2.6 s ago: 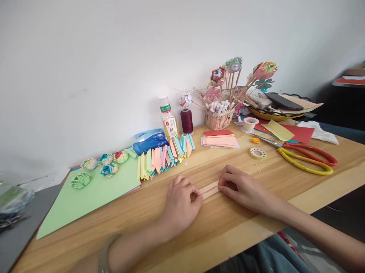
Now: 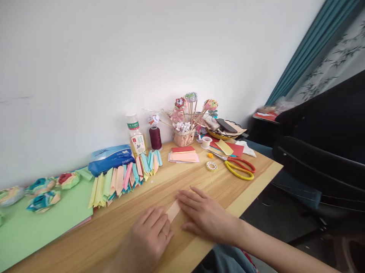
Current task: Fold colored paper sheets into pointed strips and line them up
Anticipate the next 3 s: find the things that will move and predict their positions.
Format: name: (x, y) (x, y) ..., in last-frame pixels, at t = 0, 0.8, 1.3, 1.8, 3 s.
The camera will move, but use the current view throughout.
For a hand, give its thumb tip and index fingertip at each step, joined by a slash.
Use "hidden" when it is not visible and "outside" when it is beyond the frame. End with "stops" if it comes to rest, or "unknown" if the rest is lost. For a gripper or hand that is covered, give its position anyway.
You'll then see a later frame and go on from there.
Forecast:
left hand: (169, 226)/(171, 222) (162, 217)/(162, 226) (160, 209)/(159, 221) (158, 209)/(158, 217) (156, 208)/(165, 205)
right hand: (181, 229)/(176, 204) (177, 210)/(180, 213) (174, 206)/(176, 206) (173, 204)/(175, 203) (174, 196)/(178, 200)

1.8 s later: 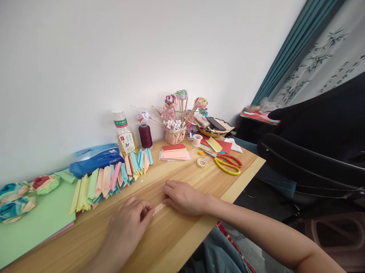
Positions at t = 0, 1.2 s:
left hand: (149, 207)/(149, 215) (146, 207)/(156, 203)
right hand: (164, 202)/(166, 200) (165, 194)/(169, 197)

